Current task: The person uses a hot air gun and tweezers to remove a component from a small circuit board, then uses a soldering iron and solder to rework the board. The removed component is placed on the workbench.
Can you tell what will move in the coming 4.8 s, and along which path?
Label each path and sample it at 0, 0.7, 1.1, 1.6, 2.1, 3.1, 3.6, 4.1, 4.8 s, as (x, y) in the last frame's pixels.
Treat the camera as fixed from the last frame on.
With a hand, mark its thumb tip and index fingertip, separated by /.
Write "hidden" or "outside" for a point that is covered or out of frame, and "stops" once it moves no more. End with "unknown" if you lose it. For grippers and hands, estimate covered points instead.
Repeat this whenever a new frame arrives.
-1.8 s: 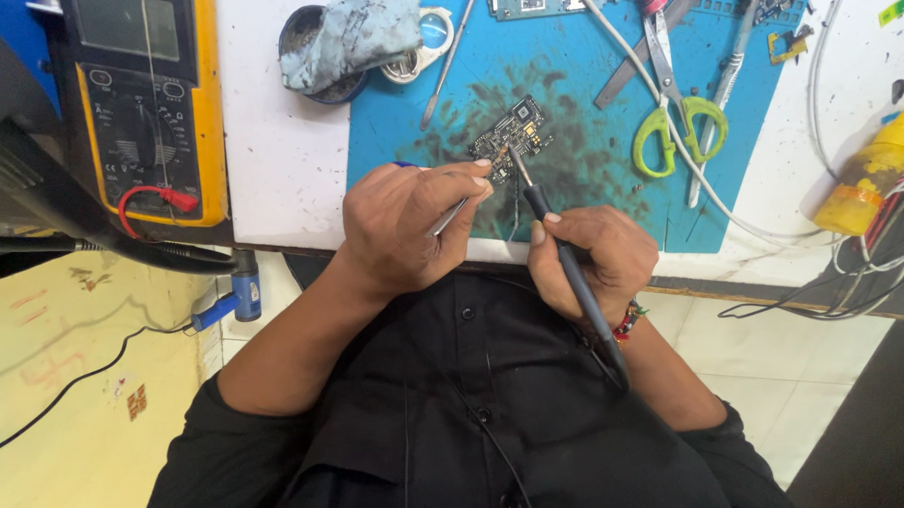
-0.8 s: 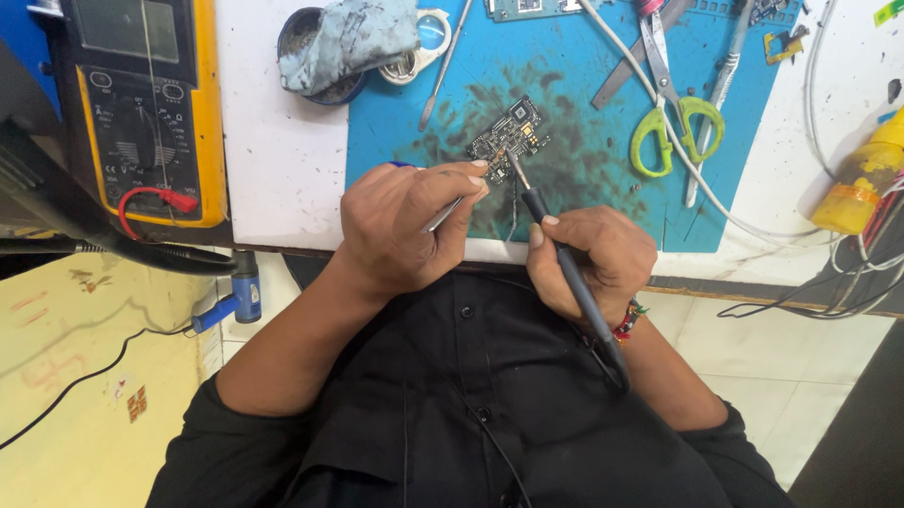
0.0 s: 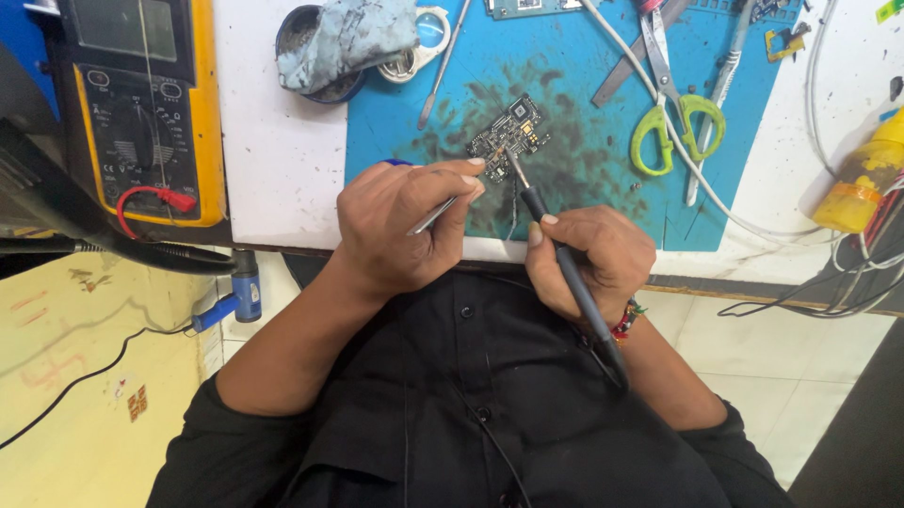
soldering iron with grey handle: (558, 244) (556, 245) (556, 245) (556, 244) (556, 243) (545, 173) (557, 175) (568, 242) (553, 238)
metal tweezers: (441, 207) (439, 207) (439, 208) (434, 206) (432, 204) (403, 184) (412, 187) (429, 197) (431, 199)
left hand: (473, 185)/(462, 178) (474, 182)/(459, 177) (475, 184)/(460, 179) (472, 183)/(456, 179) (469, 180)/(453, 178) (449, 165)/(426, 161) (452, 166)/(433, 165) (464, 171)/(450, 167) (464, 172)/(450, 169)
right hand: (540, 224)/(554, 224) (539, 225)/(553, 224) (539, 225)/(552, 225) (538, 224)/(550, 224) (541, 224)/(555, 222) (499, 180)/(531, 124) (510, 175)/(545, 123) (548, 221)/(569, 210) (533, 221)/(548, 213)

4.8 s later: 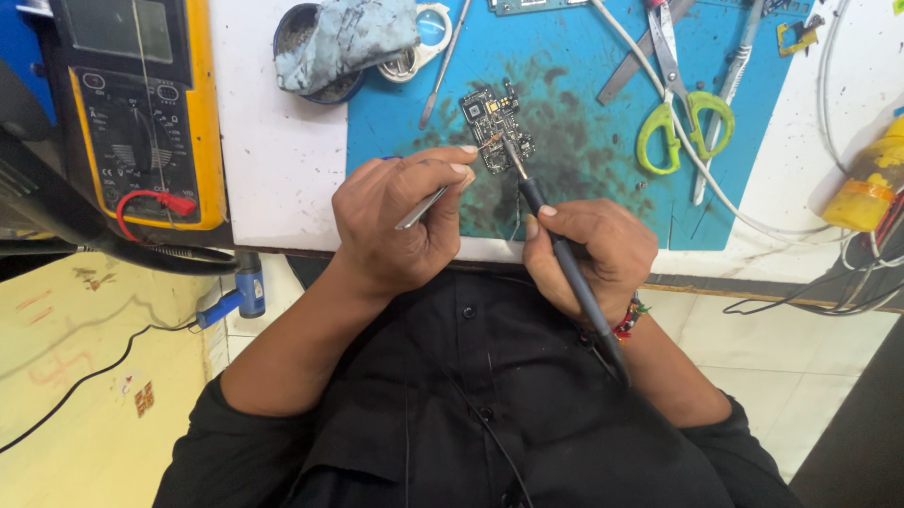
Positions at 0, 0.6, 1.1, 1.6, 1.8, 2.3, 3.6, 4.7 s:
metal tweezers: (429, 200) (424, 198) (421, 193) (419, 188) (408, 191) (414, 180) stops
left hand: (463, 172)/(449, 169) (464, 171)/(445, 168) (461, 168)/(442, 167) (459, 167)/(440, 164) (457, 165)/(435, 164) (456, 163)/(438, 159) stops

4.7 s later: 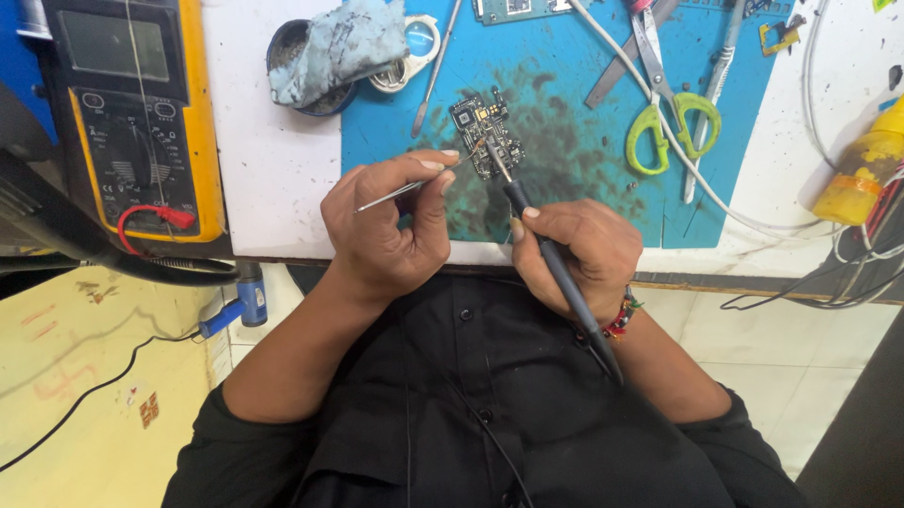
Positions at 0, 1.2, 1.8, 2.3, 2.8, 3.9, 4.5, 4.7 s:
metal tweezers: (404, 189) (410, 187) (410, 189) (409, 185) (415, 206) (422, 211) (417, 205) (416, 204)
left hand: (446, 169)/(426, 165) (449, 168)/(429, 168) (448, 167)/(429, 167) (446, 167)/(427, 165) (457, 180)/(437, 181) (464, 187)/(445, 184) (456, 182)/(438, 177) (458, 181)/(437, 176)

